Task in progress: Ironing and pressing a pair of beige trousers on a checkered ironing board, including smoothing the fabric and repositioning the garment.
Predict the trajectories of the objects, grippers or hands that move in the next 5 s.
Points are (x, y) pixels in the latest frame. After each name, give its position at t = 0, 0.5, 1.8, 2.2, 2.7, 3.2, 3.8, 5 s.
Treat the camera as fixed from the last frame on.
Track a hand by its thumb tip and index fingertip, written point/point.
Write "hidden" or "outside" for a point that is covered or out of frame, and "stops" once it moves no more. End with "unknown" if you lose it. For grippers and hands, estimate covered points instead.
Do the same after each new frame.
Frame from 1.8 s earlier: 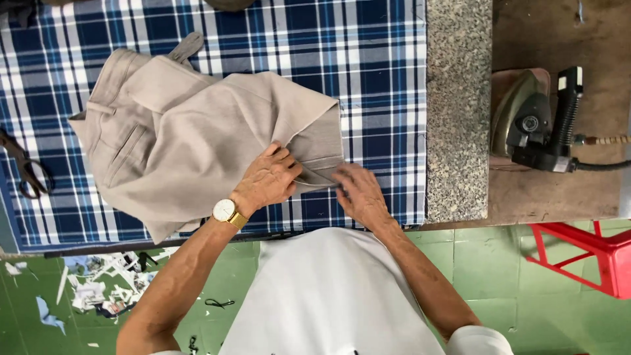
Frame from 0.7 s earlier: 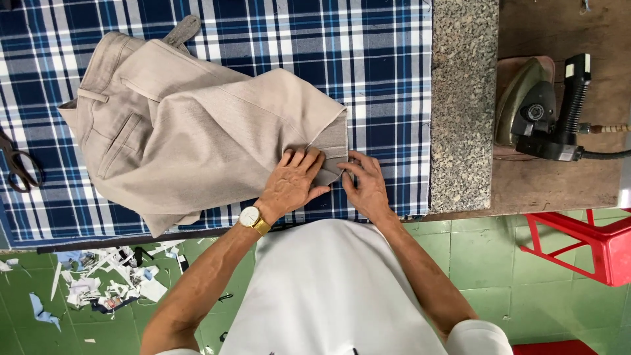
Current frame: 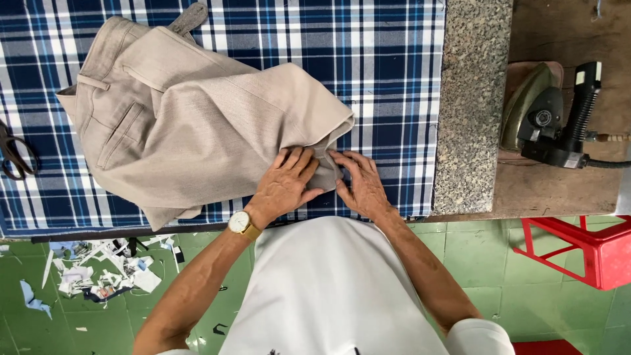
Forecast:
left hand: (324, 193)/(317, 162) (321, 180)/(313, 162) (329, 161)/(327, 157) (327, 163)/(324, 146) (329, 163)/(328, 134) (332, 167)/(318, 130) stops
right hand: (336, 179)/(334, 162) (321, 188)/(322, 158) (355, 148)/(356, 127) (337, 132)/(334, 114) (311, 117)/(312, 77) (341, 173)/(330, 156) (342, 171)/(330, 154) (333, 180)/(340, 179)

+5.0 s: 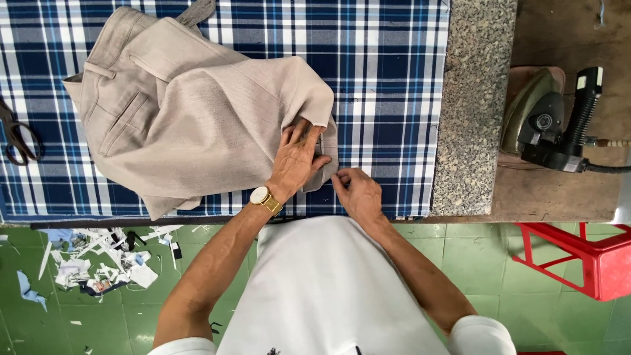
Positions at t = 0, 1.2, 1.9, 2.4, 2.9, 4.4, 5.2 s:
steam iron with black handle: (548, 122) (548, 122) (548, 122) (555, 124) (483, 186) (359, 146) (361, 139)
left hand: (328, 161)/(322, 124) (330, 164)/(319, 128) (333, 161)/(324, 124) (332, 161)/(325, 126) (331, 164)/(336, 126) (254, 182)/(252, 173) (101, 44)/(70, 20)
right hand: (332, 177)/(339, 176) (341, 168)/(327, 154) (565, 129)/(595, 107) (570, 92)/(572, 109) (472, 169)/(481, 152) (331, 164)/(346, 159) (331, 170)/(347, 158)

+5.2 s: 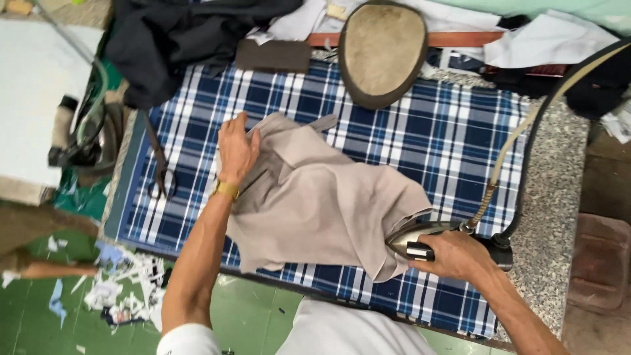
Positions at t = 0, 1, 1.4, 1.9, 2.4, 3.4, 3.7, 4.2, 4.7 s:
steam iron with black handle: (446, 245) (449, 236) (454, 236) (502, 264) outside outside stops
dark rectangular pressing block: (273, 55) (258, 96) (334, 261) (425, 267) (437, 257) (493, 262) stops
left hand: (257, 131)/(247, 114) (266, 101)/(248, 105) (343, 264)/(309, 235) (437, 283)/(424, 256) (449, 274)/(435, 247) (391, 261)/(390, 258) (410, 223)/(414, 195) (393, 198)/(393, 194) (389, 233)/(391, 231)
right hand: (411, 264)/(425, 257) (412, 256)/(431, 245) (413, 246)/(433, 246) (460, 274)/(481, 276) (629, 275)/outside (435, 244)/(441, 228) (406, 240)/(424, 222) (410, 252)/(412, 235) (408, 246)/(423, 221)

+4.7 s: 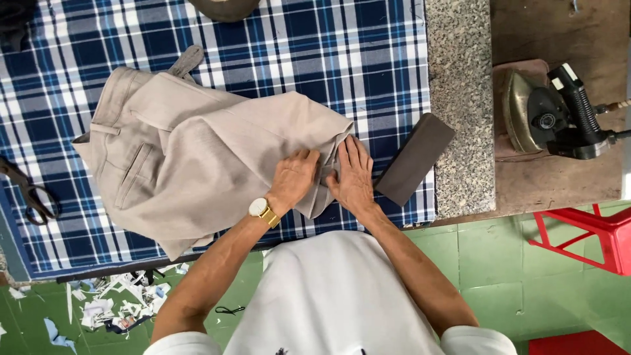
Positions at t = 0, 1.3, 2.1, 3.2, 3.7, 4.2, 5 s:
beige trousers: (207, 161) (202, 156) (201, 149) (201, 150) (200, 148) (200, 147) (196, 152)
left hand: (313, 166)/(314, 163) (311, 120)/(314, 119) (317, 147)/(313, 135) (305, 158)/(305, 157) (324, 142)/(326, 135) (321, 152)/(325, 131) (317, 152)/(311, 123)
right hand: (335, 173)/(341, 142) (332, 201)/(329, 181) (334, 159)/(325, 145) (328, 163)/(322, 154) (329, 168)/(325, 159) (331, 178)/(327, 168) (329, 172)/(329, 165)

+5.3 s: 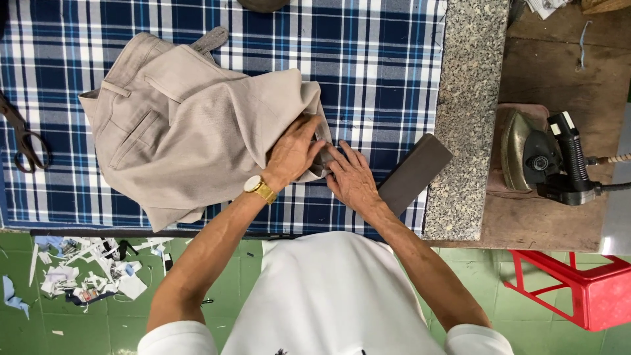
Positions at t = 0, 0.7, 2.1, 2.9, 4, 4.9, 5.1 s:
steam iron with black handle: (545, 162) (545, 162) (545, 162) (545, 162) (411, 173) (347, 127) (343, 125)
dark rectangular pressing block: (414, 176) (414, 176) (412, 171) (445, 86) stops
left hand: (324, 142)/(321, 116) (326, 158)/(319, 115) (326, 158)/(320, 114) (326, 159)/(318, 114) (328, 160)/(318, 113) (358, 222)/(356, 224) (436, 182)/(435, 161)
right hand: (327, 174)/(329, 166) (325, 181)/(327, 167) (379, 170)/(392, 151) (553, 137)/(597, 107) (375, 176)/(391, 151) (317, 162)/(317, 144) (313, 155)/(312, 143)

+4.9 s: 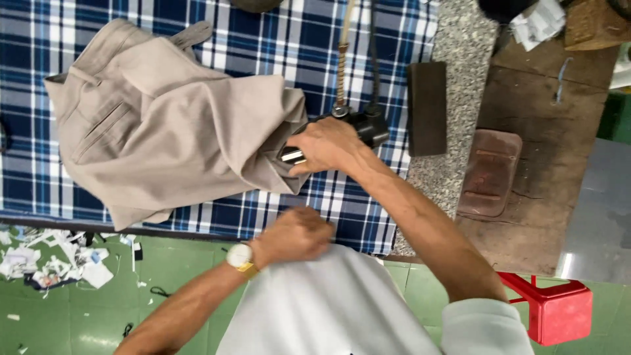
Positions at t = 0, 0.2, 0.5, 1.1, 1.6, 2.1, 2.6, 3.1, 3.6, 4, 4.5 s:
beige trousers: (173, 128) (173, 128) (173, 128) (173, 128) (173, 128) (173, 128) (173, 128) (173, 128) (173, 128) (178, 130) (145, 140)
steam iron with black handle: (325, 141) (321, 139) (326, 141) (330, 138) (361, 161) (414, 208) (517, 200) (522, 181) stops
dark rectangular pressing block: (427, 108) (427, 108) (427, 108) (381, 207) (251, 199) (318, 149) (321, 147) (322, 149) (362, 216) (335, 223) (335, 223)
left hand: (329, 238)/(326, 239) (410, 201)/(410, 181) (455, 143)/(427, 101) (382, 235)/(386, 202) (247, 234)/(239, 197) (314, 170)/(328, 145) (311, 168)/(327, 144) (310, 169)/(326, 145) (354, 231)/(365, 216) (260, 181)/(229, 167) (129, 168)/(132, 163)
right hand: (292, 173)/(295, 155) (289, 166)/(289, 154) (293, 169)/(294, 158) (301, 166)/(306, 157) (324, 180)/(332, 177) (382, 214)/(389, 204) (513, 166)/(522, 183) (541, 140)/(562, 135) (379, 170)/(374, 165) (288, 137)/(272, 115) (236, 119)/(221, 107)

